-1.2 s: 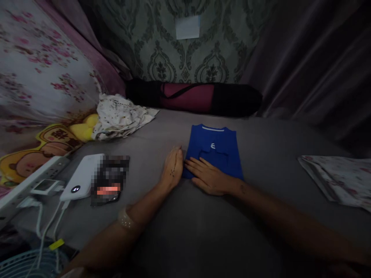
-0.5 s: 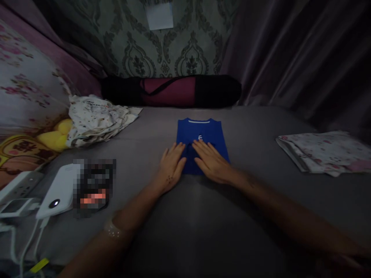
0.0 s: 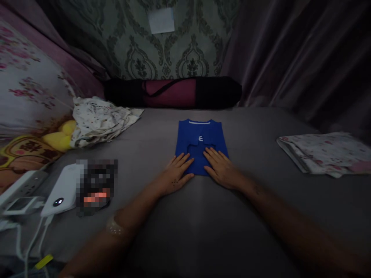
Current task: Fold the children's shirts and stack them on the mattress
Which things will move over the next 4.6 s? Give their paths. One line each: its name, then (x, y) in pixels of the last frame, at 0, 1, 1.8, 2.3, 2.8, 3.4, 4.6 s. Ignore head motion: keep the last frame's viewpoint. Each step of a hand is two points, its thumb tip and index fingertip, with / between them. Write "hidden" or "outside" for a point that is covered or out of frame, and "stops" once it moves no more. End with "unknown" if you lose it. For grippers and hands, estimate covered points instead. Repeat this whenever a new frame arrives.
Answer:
blue children's shirt: (201, 147) (202, 146) (208, 161) (208, 160) (203, 151) stops
left hand: (194, 176)/(195, 160) (181, 169)/(190, 161) (171, 185)/(187, 178) (185, 147)/(184, 146) (183, 136)/(184, 137) (182, 138)/(181, 138) (201, 150)/(198, 142)
right hand: (205, 168)/(203, 153) (229, 168)/(214, 159) (251, 192)/(227, 193) (231, 154)/(225, 154) (225, 140)/(224, 142) (226, 142)/(226, 143) (203, 152)/(202, 141)

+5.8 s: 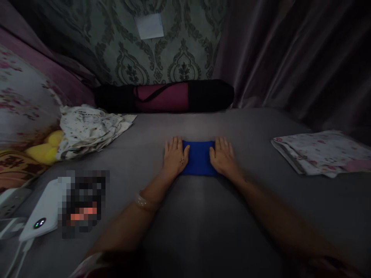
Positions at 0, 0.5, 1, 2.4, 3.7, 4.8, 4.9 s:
left hand: (189, 146)/(181, 138) (188, 148)/(180, 142) (198, 158)/(193, 148) (187, 139)/(186, 132) (187, 140)/(186, 135) (194, 142)/(189, 134) (196, 145)/(189, 137)
right hand: (211, 148)/(216, 139) (212, 149)/(218, 141) (201, 157)/(203, 147) (219, 143)/(219, 133) (213, 138)/(207, 134) (205, 144)/(206, 135) (203, 146)/(205, 137)

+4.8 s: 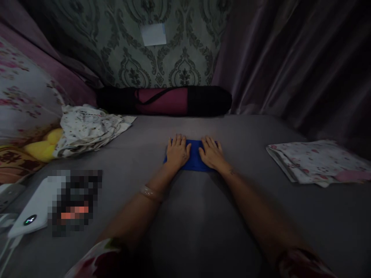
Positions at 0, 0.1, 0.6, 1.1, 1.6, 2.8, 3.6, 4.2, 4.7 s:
left hand: (190, 146)/(185, 139) (191, 149)/(186, 141) (185, 146)/(178, 139) (183, 147)/(177, 141) (176, 142)/(176, 139) (162, 142)/(163, 138) (187, 150)/(186, 142) (181, 147)/(174, 140) (178, 148)/(171, 145)
right hand: (200, 149)/(201, 140) (198, 150)/(201, 142) (202, 146)/(206, 140) (205, 147)/(210, 141) unknown

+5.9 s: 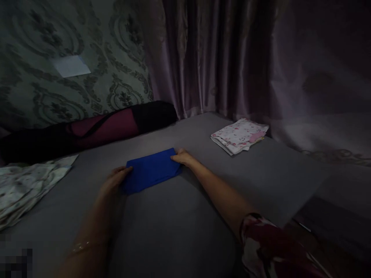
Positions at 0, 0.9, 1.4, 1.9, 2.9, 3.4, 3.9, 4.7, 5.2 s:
blue children's shirt: hidden (228, 134) (246, 127) (242, 132) hidden hidden hidden hidden hidden
white printed baby shirt with ties: (20, 184) (20, 184) (20, 184) (20, 184) (20, 184) (20, 184) (20, 184) outside outside

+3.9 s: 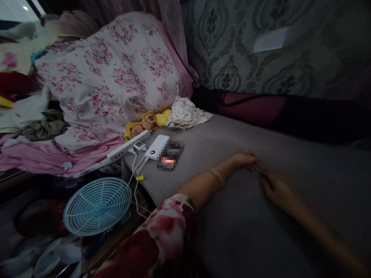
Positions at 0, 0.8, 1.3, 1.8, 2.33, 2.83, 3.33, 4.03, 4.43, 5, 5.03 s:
white printed baby shirt with ties: (184, 110) (185, 111) (188, 109) (192, 106) (230, 137) (251, 150) (300, 180) (276, 189) (277, 190) (281, 189) (281, 190)
left hand: (260, 153)/(259, 152) (179, 116)/(180, 117) unknown
right hand: (262, 178)/(257, 173) (262, 178)/(257, 172) (264, 178)/(259, 172) (264, 178)/(259, 172) (267, 174)/(261, 169) (294, 164)/(286, 164) unknown

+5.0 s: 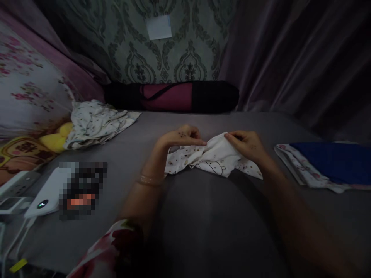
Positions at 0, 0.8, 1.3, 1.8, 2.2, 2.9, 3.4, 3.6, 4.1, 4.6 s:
white printed baby shirt with ties: (212, 158) (212, 154) (212, 153) (212, 122) (201, 122) (212, 117) (205, 116) (209, 119) (205, 119) (207, 108)
left hand: (207, 145)/(200, 144) (195, 145)/(195, 141) (197, 132)/(193, 137) (186, 83)/(185, 88) (178, 79)/(176, 85) (176, 77)/(177, 86) (186, 79)/(187, 87) (190, 89)/(188, 96) (189, 90)/(188, 95) (178, 83)/(178, 89)
right hand: (226, 135)/(224, 137) (232, 133)/(231, 136) (233, 133)/(229, 137) (242, 86)/(235, 92) (240, 86)/(235, 91) (243, 87)/(236, 98) (238, 89)/(232, 100) (238, 87)/(233, 98) (238, 85)/(233, 93) (241, 66)/(233, 73)

